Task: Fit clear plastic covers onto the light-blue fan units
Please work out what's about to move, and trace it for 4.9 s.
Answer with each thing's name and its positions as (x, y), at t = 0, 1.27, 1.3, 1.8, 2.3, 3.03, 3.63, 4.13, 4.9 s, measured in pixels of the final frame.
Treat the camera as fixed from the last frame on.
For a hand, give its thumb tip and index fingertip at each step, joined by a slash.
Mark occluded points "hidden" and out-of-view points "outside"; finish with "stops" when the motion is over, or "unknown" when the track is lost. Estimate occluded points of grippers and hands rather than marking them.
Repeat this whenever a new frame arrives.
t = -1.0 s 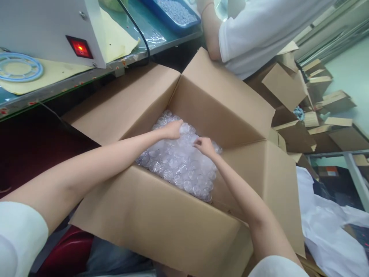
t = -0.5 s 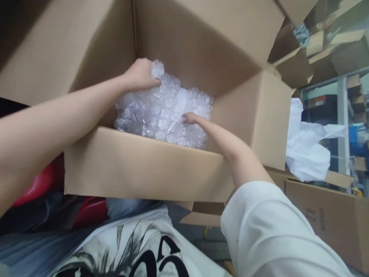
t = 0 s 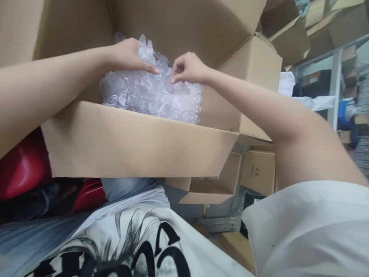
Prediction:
bunch of clear plastic covers: (147, 54) (144, 65) (146, 63) (140, 61) (126, 46) (131, 61) (143, 69) (145, 79) (141, 69)
left hand: (163, 74)/(155, 63) (144, 73)/(142, 70) (146, 74)/(143, 68) (142, 67)/(140, 71) (132, 68)/(133, 64) (124, 72)/(131, 70) (138, 77)/(141, 81) (139, 90)/(145, 79) (137, 82)/(138, 84)

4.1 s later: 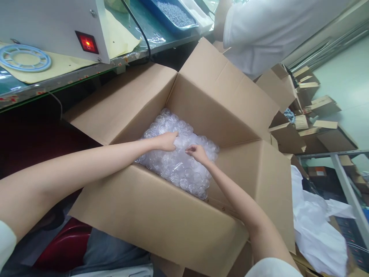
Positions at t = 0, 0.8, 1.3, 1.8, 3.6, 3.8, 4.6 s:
bunch of clear plastic covers: (180, 142) (181, 137) (185, 143) (181, 133) (176, 138) (178, 141) (182, 135)
left hand: (174, 149)/(180, 141) (175, 144)/(175, 145) (182, 155)/(180, 151) (184, 135)/(180, 135) (191, 129)/(186, 132) (189, 144)/(189, 139) (177, 146)/(180, 141)
right hand: (183, 149)/(184, 150) (186, 167)/(187, 166) (185, 146)/(184, 145) (188, 170)/(189, 168) (188, 142)/(187, 138) (184, 137)/(185, 132) (177, 164)/(177, 164)

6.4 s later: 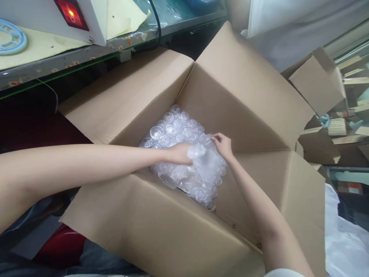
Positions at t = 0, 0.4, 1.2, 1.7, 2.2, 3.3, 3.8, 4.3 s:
bunch of clear plastic covers: (197, 155) (195, 136) (191, 156) (190, 161) (184, 189) (199, 144) (195, 155) (199, 147)
left hand: (193, 166)/(196, 156) (196, 145)/(191, 145) (193, 169)/(192, 158) (183, 169)/(184, 168) (177, 193)/(188, 195) (193, 152)/(199, 143) unknown
right hand: (209, 136)/(210, 139) (202, 143)/(200, 146) (197, 150)/(198, 150) (220, 150)/(223, 148) unknown

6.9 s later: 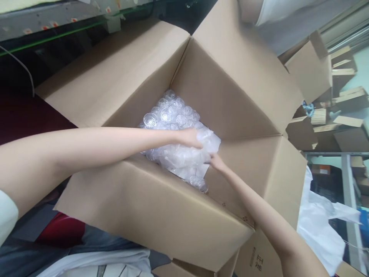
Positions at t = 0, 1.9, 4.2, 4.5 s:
bunch of clear plastic covers: (196, 148) hidden (151, 128) (167, 139)
right hand: (198, 154)/(197, 156) (197, 176)/(198, 178) unknown

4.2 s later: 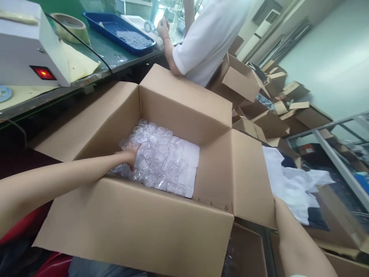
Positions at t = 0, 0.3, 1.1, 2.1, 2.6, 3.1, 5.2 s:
bunch of clear plastic covers: (131, 152) (147, 157) hidden hidden hidden hidden hidden
left hand: (142, 166)/(139, 146) (153, 164)/(151, 157) unknown

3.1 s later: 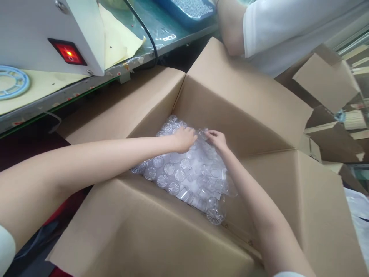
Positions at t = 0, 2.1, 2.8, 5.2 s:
left hand: (188, 151)/(196, 140) (200, 186)/(197, 182) unknown
right hand: (202, 132)/(203, 133) (205, 160)/(201, 151) (224, 161)/(217, 155) (192, 176)/(190, 179)

